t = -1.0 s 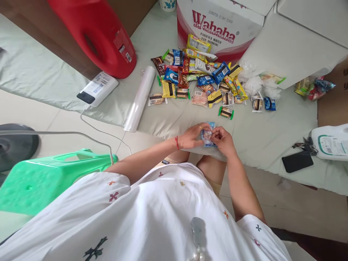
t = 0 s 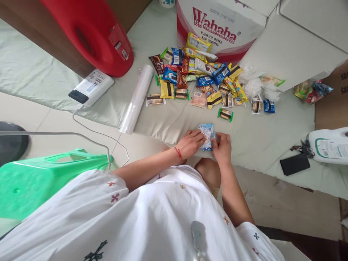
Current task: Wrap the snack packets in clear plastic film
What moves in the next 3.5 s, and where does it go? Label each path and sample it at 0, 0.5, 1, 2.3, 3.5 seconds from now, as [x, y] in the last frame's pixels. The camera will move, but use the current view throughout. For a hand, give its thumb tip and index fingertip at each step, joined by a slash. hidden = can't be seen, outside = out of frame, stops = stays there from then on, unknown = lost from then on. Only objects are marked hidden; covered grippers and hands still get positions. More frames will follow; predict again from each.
left hand: [202, 142]/[206, 140] [202, 147]/[209, 143] [200, 140]/[208, 138] [201, 113]/[210, 115] [215, 135]/[214, 135]
right hand: [214, 138]/[215, 136] [214, 136]/[215, 135] [215, 142]/[209, 135] [215, 129]/[210, 130] [213, 139]/[210, 141]

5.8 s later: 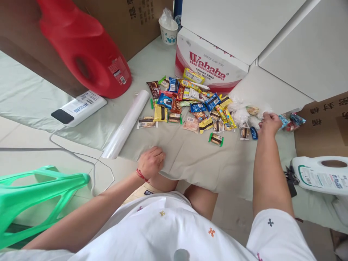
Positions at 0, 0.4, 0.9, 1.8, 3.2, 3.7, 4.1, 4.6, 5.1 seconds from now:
sheet of clear plastic film: [262, 115] [202, 160] [202, 169] [205, 167] [211, 167] [209, 165] [210, 160] [208, 163] [203, 160]
left hand: [161, 157]/[162, 163] [198, 164]/[196, 168] [193, 165]/[190, 166] [200, 165]/[195, 171] [200, 157]/[194, 158] [197, 152]/[190, 153] [200, 167]/[193, 154] [202, 163]/[199, 164] [186, 145]/[179, 147]
right hand: [264, 113]/[264, 115] [203, 166]/[204, 167] [215, 165]/[214, 167] [206, 166]/[205, 165] [229, 169]/[228, 174] [231, 181]/[219, 171] [209, 165]/[207, 168] [207, 166]/[207, 169] [228, 168]/[228, 170]

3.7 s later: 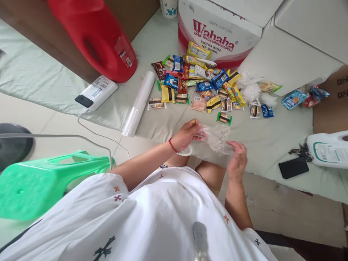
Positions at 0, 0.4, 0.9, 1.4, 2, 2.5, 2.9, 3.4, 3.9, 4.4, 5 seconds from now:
sheet of clear plastic film: [217, 138] [218, 135] [216, 136] [211, 133] [201, 137] [202, 142] [211, 139] [214, 136] [207, 132] [212, 141] [211, 139]
left hand: [205, 125]/[199, 128] [209, 140]/[201, 131] [211, 135]/[207, 138] [194, 119]/[187, 122] [175, 116]/[167, 107] [196, 136]/[221, 131] [191, 140]/[193, 144] [190, 145]/[190, 148] [198, 140]/[200, 128] [191, 149]/[199, 129] [191, 124]/[193, 120]
right hand: [239, 150]/[227, 145] [217, 139]/[215, 143] [215, 139]/[215, 143] [236, 140]/[236, 143] [219, 133]/[221, 135] [218, 134]/[220, 136] [232, 139]/[235, 141] [249, 128]/[251, 128] [220, 133]/[218, 125] [243, 168]/[239, 168] [173, 157]/[173, 145]

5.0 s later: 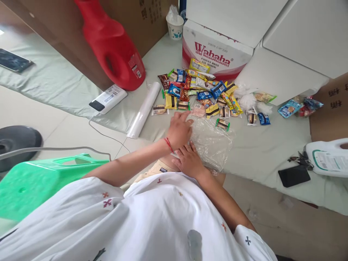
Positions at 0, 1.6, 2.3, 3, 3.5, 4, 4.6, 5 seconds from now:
sheet of clear plastic film: [209, 143] [202, 141] [201, 147] [202, 144] [199, 145] [203, 144] [201, 144] [202, 149]
pair of yellow snack bars: [232, 104] [229, 116] [204, 140] stops
white snack bar packet: [201, 84] [201, 84] [201, 84] [203, 112] [204, 135] [204, 138] stops
left hand: [191, 128]/[193, 125] [194, 141]/[198, 128] [190, 139]/[195, 125] [189, 136]/[196, 124] [188, 135]/[196, 124] [190, 121]/[189, 110] [189, 122]/[189, 120] [182, 141]/[183, 144]
right hand: [173, 160]/[173, 148] [227, 119]/[229, 125] [207, 144]/[207, 136] unknown

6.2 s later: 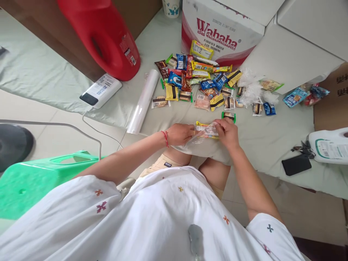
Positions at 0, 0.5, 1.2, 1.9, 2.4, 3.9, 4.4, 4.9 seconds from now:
sheet of clear plastic film: [207, 133] [203, 130] [204, 130] [206, 131] [197, 128] [204, 132] [200, 130] [215, 134]
pair of yellow snack bars: [207, 130] [203, 130] [205, 131] [206, 131] [196, 128] [202, 131] [199, 129] [212, 133]
white snack bar packet: [208, 130] [203, 130] [204, 130] [206, 129] [195, 126] [202, 130] [198, 129] [212, 132]
left hand: [193, 136]/[202, 134] [195, 137]/[192, 128] [192, 123]/[190, 125] [190, 123]/[187, 125] [189, 121]/[184, 119] [198, 136]/[200, 128] [191, 133]/[197, 128] [204, 136]/[209, 129]
right hand: [215, 125]/[211, 124] [209, 123]/[208, 124] [210, 125]/[210, 124] [225, 132]/[227, 130] [202, 133]/[195, 128] [205, 133]/[202, 124] [204, 131]/[199, 126] [241, 135]/[237, 140]

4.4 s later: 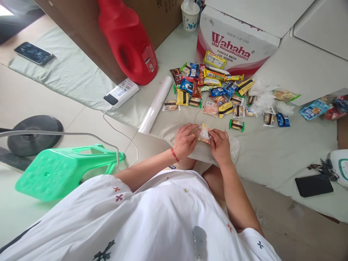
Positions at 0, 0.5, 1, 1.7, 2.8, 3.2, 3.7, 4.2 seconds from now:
sheet of clear plastic film: [207, 136] [222, 141] [223, 140] [215, 134] [217, 134] [216, 134] [220, 137] [207, 138]
pair of yellow snack bars: [206, 135] [218, 139] [219, 139] [215, 134] [217, 134] [216, 135] [220, 137] [207, 138]
white snack bar packet: [205, 134] [219, 139] [220, 139] [216, 134] [217, 134] [217, 132] [219, 134] [207, 137]
left hand: [198, 138]/[204, 133] [210, 142]/[216, 135] [211, 142]/[220, 139] [208, 151]/[224, 140] [211, 140]/[218, 128] [212, 136]/[216, 126] [224, 130]/[223, 132] [210, 124]/[215, 120]
right hand: [211, 136]/[206, 131] [249, 145]/[245, 149] [239, 141]/[241, 143] [206, 152]/[208, 138] [213, 140]/[215, 126] [218, 143]/[228, 122] [214, 144]/[214, 137] [216, 143]/[209, 139]

